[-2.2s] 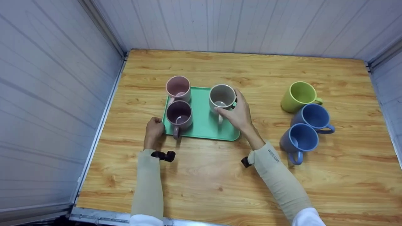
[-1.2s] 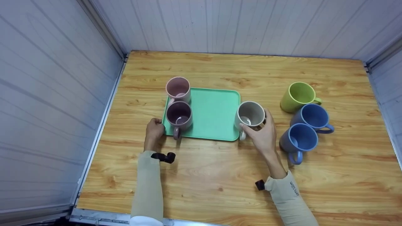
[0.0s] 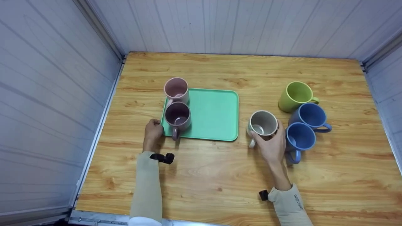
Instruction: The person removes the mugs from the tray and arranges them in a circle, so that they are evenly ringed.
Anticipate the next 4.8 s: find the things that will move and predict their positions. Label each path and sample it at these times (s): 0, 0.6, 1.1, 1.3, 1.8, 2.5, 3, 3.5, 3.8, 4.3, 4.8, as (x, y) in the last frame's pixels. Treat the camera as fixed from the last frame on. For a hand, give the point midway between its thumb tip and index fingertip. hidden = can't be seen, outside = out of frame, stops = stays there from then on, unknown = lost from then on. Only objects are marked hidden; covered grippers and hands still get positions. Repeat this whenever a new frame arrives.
beige mug: (262, 126) (263, 126) (263, 126) (264, 126) (268, 127) stops
right hand: (263, 124) (264, 124) (263, 121) (264, 121) (269, 122) (269, 123) (269, 123) (253, 114) (245, 109) (226, 105) (212, 103)

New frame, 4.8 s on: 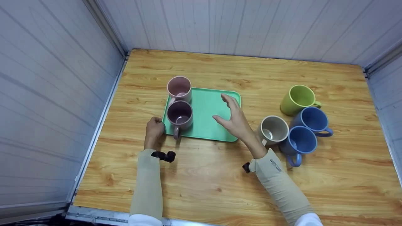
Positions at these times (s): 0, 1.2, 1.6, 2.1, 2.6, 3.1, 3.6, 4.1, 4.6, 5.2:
dark purple mug: (180, 116) (180, 116) (180, 116) (180, 115) (180, 115) (180, 115) (185, 116) (199, 112) (221, 106) (243, 103)
right hand: (215, 103) (192, 108) (187, 109) (183, 110) (179, 111) (177, 112) (182, 114) (197, 109) (220, 102) (242, 98)

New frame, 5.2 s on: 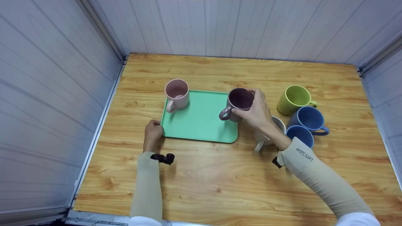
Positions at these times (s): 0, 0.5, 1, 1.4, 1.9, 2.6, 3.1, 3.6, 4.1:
dark purple mug: (240, 104) (249, 106) (252, 107) (253, 107) (254, 109) stops
right hand: (239, 99) (248, 101) (251, 104) (253, 105) (254, 106) (255, 106) (256, 105) (260, 91) (243, 81)

